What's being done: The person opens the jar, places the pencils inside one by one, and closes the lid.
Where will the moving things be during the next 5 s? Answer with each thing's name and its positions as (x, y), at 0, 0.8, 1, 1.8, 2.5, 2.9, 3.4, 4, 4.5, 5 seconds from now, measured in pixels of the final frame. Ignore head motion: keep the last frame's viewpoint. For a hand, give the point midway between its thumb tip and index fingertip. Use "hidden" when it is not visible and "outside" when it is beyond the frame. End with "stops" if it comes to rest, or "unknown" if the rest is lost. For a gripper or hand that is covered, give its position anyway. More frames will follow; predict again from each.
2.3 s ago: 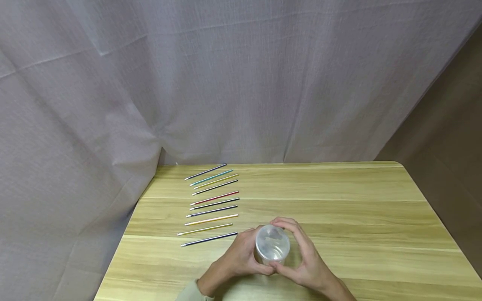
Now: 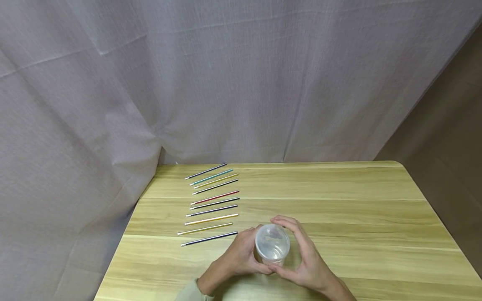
translucent round jar lid: (272, 242) (272, 242) (274, 242) (272, 241) (272, 242) (272, 242) (272, 241) (273, 238) (303, 216) (318, 218)
right hand: (280, 242) (281, 241) (282, 242) (279, 241) (280, 242) (281, 242) (279, 238) (285, 237) (312, 216) (324, 219)

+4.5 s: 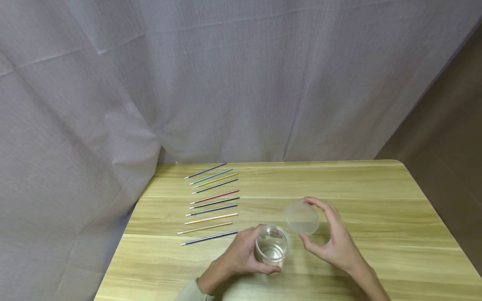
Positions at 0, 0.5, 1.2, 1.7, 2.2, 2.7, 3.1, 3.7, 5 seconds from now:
translucent round jar lid: (302, 217) (316, 218) (316, 226) stops
left hand: (285, 249) (285, 250) (283, 250) (283, 249) (283, 250) (281, 250) (265, 242) (236, 230) (231, 233)
right hand: (311, 217) (322, 220) (322, 224) (323, 226) (315, 223) (287, 244) (278, 247) (271, 249) (270, 249)

